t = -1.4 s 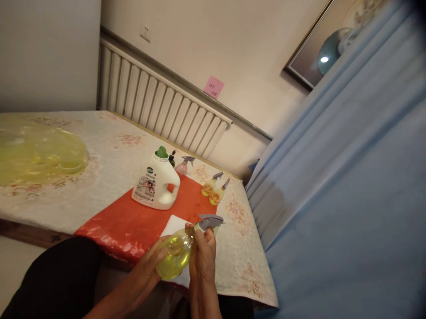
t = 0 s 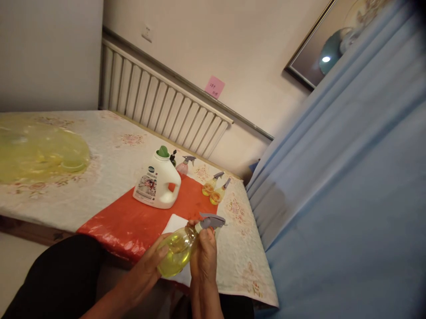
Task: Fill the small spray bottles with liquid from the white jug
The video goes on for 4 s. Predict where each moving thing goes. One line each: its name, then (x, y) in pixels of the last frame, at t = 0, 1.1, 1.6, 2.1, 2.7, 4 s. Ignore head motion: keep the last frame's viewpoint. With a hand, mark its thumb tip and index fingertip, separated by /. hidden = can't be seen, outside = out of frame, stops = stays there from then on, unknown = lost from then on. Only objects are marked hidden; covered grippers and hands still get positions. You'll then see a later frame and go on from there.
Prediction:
yellow spray bottle: (178, 250) (180, 253) (179, 248) (189, 246) (214, 229) (216, 203)
right hand: (203, 229)/(200, 223) (205, 231)/(205, 224) (192, 236)/(192, 227) (188, 248)/(193, 233) (212, 230)/(217, 221) (213, 204)/(220, 197)

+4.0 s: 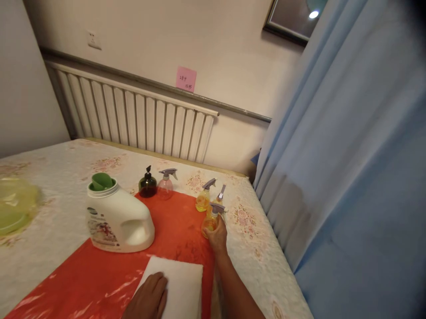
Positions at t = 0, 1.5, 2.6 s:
left hand: (166, 292)/(167, 279) (160, 290)/(165, 288) (159, 292)/(165, 289)
right hand: (206, 228)/(216, 213) (177, 307)/(171, 298) (171, 310)/(164, 310)

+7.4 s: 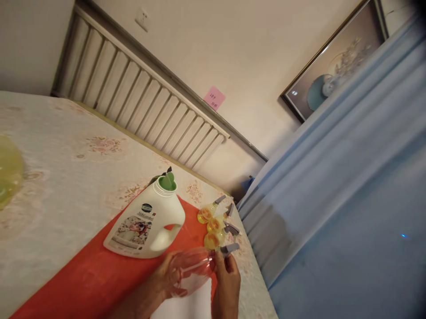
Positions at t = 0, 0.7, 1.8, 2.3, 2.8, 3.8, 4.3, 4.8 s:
pink spray bottle: (190, 270) (189, 273) (190, 269) (193, 270) (192, 275) (173, 276) (174, 275) (171, 268)
grey spray trigger head: (228, 250) (229, 252) (229, 254) (233, 254) (235, 259) (254, 275) (261, 276) (279, 279)
left hand: (181, 267)/(187, 253) (176, 254)/(192, 258) (175, 251)/(188, 257) (187, 285)/(196, 254) unknown
right hand: (218, 249)/(215, 247) (218, 255)/(219, 241) (222, 259)/(227, 243) (226, 259)/(230, 244) (225, 261)/(230, 246) (244, 265)/(246, 244) (250, 268)/(256, 250) (267, 272)/(269, 265)

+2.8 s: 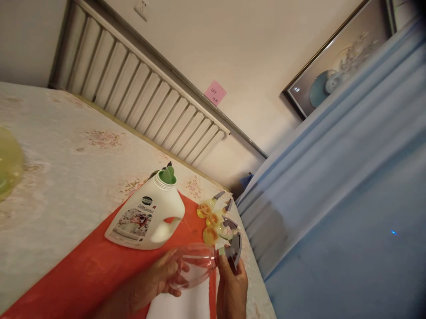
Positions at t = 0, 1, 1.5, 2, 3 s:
pink spray bottle: (191, 265) (173, 265) (173, 265) (171, 259) (167, 249)
grey spray trigger head: (233, 250) (250, 262) (257, 263) (274, 267) (195, 276)
right hand: (223, 252)/(228, 239) (241, 256)/(244, 237) (247, 259)/(253, 242) (263, 263)/(266, 257) (198, 280)/(197, 269)

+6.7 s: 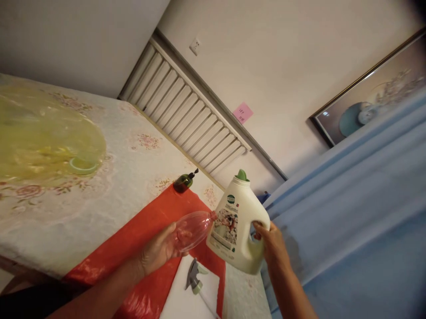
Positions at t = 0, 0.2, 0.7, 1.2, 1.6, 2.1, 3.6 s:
white jug with green spout: (238, 226) (245, 250) (258, 280) (263, 279) (266, 280) (270, 282) (276, 282)
right hand: (254, 223)/(256, 227) (262, 241)/(263, 244) (270, 264)/(270, 263) (272, 263)/(272, 263) (274, 263)/(276, 263) (277, 262)/(277, 262) (281, 260)/(279, 257)

